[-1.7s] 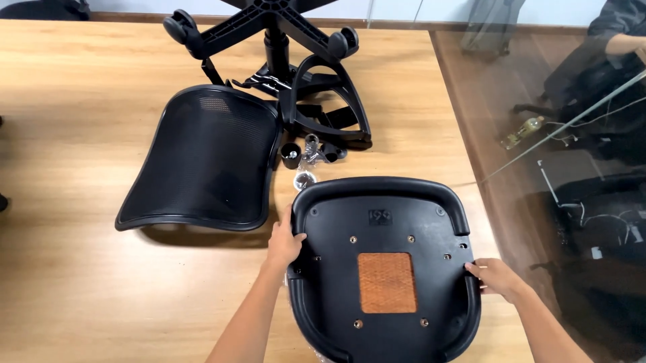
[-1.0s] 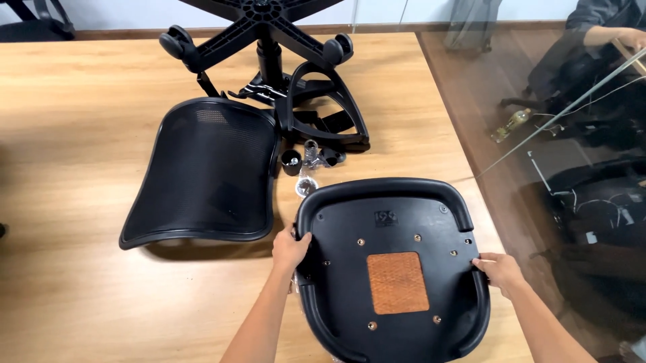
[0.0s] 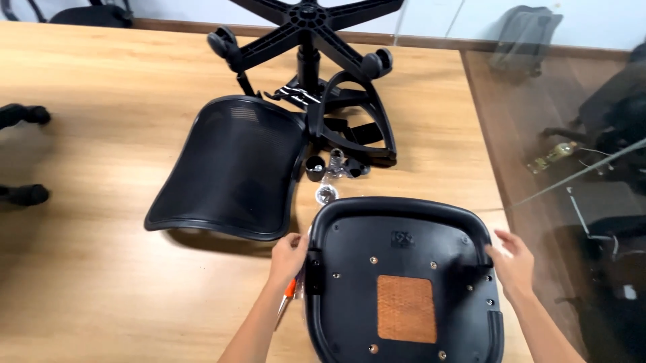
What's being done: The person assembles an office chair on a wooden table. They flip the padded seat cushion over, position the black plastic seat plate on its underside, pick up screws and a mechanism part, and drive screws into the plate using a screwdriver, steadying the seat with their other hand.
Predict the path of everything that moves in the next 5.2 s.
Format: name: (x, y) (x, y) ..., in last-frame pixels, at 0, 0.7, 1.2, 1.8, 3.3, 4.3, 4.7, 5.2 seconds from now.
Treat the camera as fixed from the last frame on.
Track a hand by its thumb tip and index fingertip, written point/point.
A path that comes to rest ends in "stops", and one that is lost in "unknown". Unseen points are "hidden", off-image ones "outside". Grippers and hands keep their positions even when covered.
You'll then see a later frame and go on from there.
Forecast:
chair seat with black plastic plate: (404, 288) (411, 266) stops
black mesh backrest: (233, 169) (226, 173) (224, 176) (214, 182) (463, 100) (460, 120) (454, 118) (476, 115)
left hand: (306, 235)/(303, 238) (235, 220)/(232, 220) (228, 226)/(223, 217) (197, 249)/(202, 237) (445, 184)/(432, 157) (469, 142)/(462, 121) (474, 136)/(461, 114) (477, 131)/(477, 102)
right hand: (488, 250)/(496, 233) (286, 223)/(289, 219) (273, 228)/(285, 223) (266, 230)/(276, 209) (472, 208)/(477, 179) (460, 196)/(448, 185) (454, 191)/(443, 181) (444, 179)/(433, 176)

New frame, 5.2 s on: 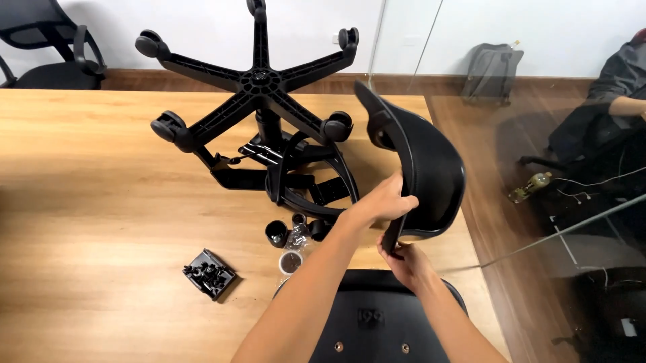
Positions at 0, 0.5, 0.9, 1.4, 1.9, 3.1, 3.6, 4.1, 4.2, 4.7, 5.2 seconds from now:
black mesh backrest: (424, 166) (409, 187) (403, 190) (403, 192) (390, 181) stops
small black tray of screws: (210, 274) (210, 274) (210, 274) (210, 274) (210, 274) (194, 276) (177, 328) (158, 339) stops
left hand: (413, 201)/(413, 165) (387, 195)/(388, 175) (370, 195)/(368, 181) (359, 220)/(347, 193) (313, 245)/(309, 222) (196, 330)/(190, 303) (173, 358)/(179, 356) outside/(169, 358) outside/(171, 357) (199, 322)/(201, 317) (265, 305)/(256, 293)
right hand: (395, 243)/(384, 239) (386, 245)/(380, 241) (382, 234)/(372, 234) (373, 240)/(368, 239) (350, 245)/(354, 237) (208, 317)/(198, 297) outside/(175, 355) (182, 348)/(186, 338) (182, 346)/(184, 338) (198, 321)/(207, 317) (280, 300)/(279, 290)

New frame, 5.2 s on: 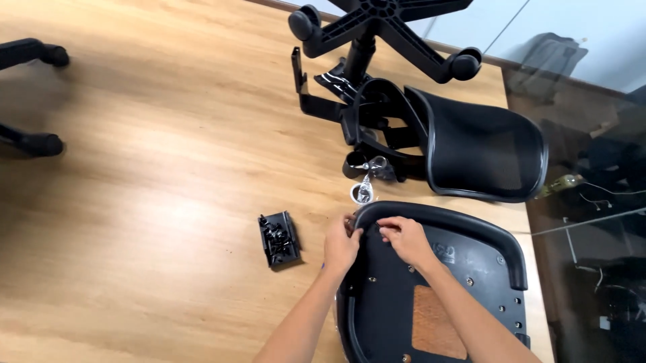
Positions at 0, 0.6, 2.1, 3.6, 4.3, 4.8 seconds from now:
left hand: (361, 230)/(352, 218) (364, 244)/(348, 220) (277, 251)/(273, 241) (268, 251)/(264, 243) (277, 247)/(277, 232) (279, 253)/(283, 240)
right hand: (382, 228)/(378, 220) (379, 227)/(378, 227) (352, 215)/(351, 210) (280, 248)/(279, 246) (294, 237)/(292, 226) (292, 232)/(291, 228)

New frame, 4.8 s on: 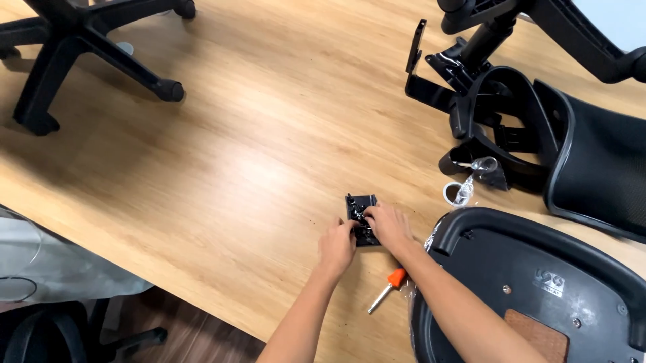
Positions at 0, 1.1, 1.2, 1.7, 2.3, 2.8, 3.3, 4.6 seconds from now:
orange and blue screwdriver: (396, 278) (396, 278) (396, 278) (396, 278) (396, 278) (396, 278) (396, 278) (480, 240)
left hand: (351, 236)/(357, 224) (450, 246)/(455, 232) (449, 247)/(455, 232) (448, 247)/(453, 228) (447, 248)/(446, 219) (448, 250)/(435, 219) (445, 252)/(432, 221) (463, 245)/(458, 228)
right hand: (367, 218)/(367, 214) (475, 240)/(480, 239) (476, 238)/(477, 235) (471, 234)/(472, 223) (467, 235)/(469, 227) (463, 234)/(474, 232) (466, 234)/(473, 231) (485, 226)/(477, 199)

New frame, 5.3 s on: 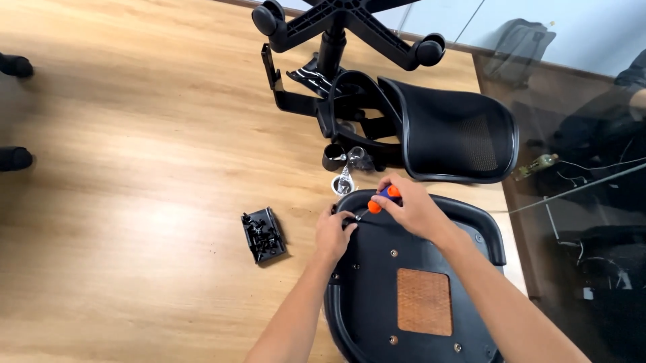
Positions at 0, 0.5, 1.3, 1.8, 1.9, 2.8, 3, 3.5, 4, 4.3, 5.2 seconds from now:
orange and blue screwdriver: (376, 204) (366, 204) (361, 203) (362, 202) (363, 202) (357, 204) (358, 203) (360, 202) (361, 204) (359, 203) (363, 195)
left hand: (355, 226)/(352, 215) (355, 223)/(352, 214) (354, 225)/(348, 213) (353, 224)/(337, 199) stops
right hand: (375, 200)/(381, 190) (359, 200)/(368, 188) (356, 201)/(363, 179) (352, 194)/(360, 175) (354, 187)/(370, 180) (349, 192)/(358, 179) (353, 190)/(365, 180) (352, 189)/(369, 182) (350, 186)/(366, 183) (358, 202)/(358, 181) (355, 194)/(365, 171)

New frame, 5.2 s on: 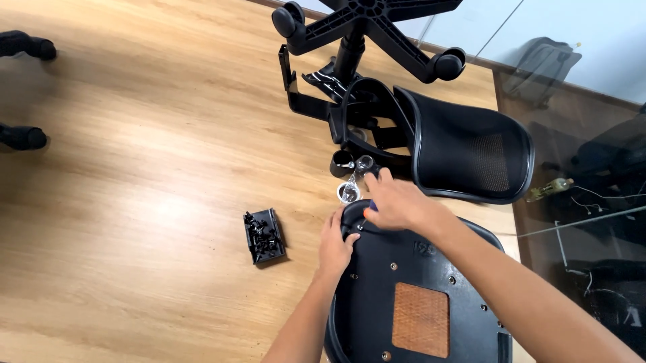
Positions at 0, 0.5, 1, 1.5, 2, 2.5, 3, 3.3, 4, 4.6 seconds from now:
right hand: (363, 205)/(375, 182) (360, 207)/(366, 182) (364, 213)/(370, 184) (359, 206)/(373, 190) (357, 201)/(371, 200) (365, 203)/(383, 202) (354, 197)/(370, 195) (366, 212)/(362, 191) (357, 200)/(369, 191) (359, 194)/(374, 190)

